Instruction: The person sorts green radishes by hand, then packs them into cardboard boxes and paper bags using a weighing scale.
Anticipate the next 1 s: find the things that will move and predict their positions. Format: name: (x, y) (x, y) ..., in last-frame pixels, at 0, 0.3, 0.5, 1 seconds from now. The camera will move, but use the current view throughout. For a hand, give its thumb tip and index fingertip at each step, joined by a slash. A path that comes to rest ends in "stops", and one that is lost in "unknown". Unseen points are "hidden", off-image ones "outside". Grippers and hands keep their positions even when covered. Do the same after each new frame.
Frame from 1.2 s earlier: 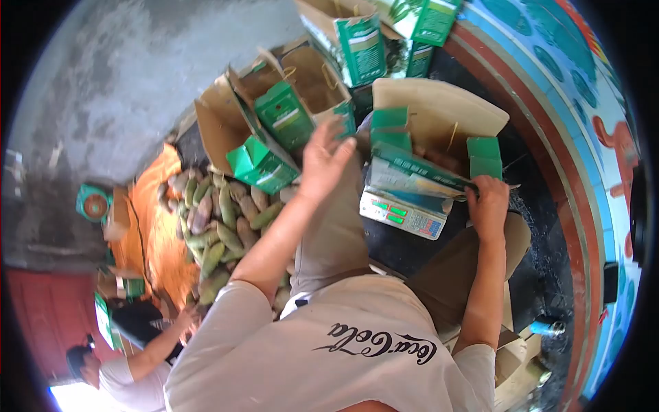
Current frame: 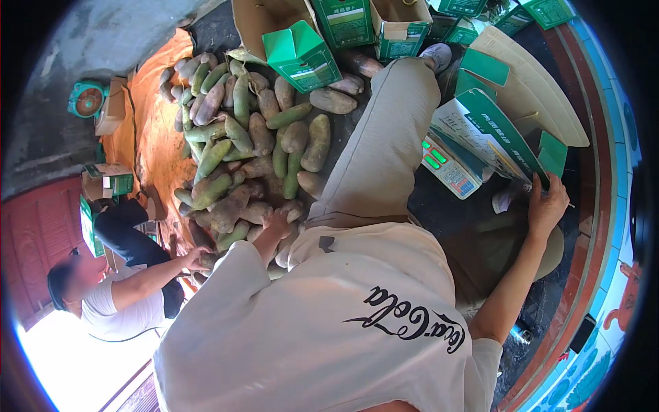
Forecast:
left hand: (289, 227)/(286, 210) (296, 175)/(279, 160) (299, 155)/(280, 135) (306, 148)/(282, 130)

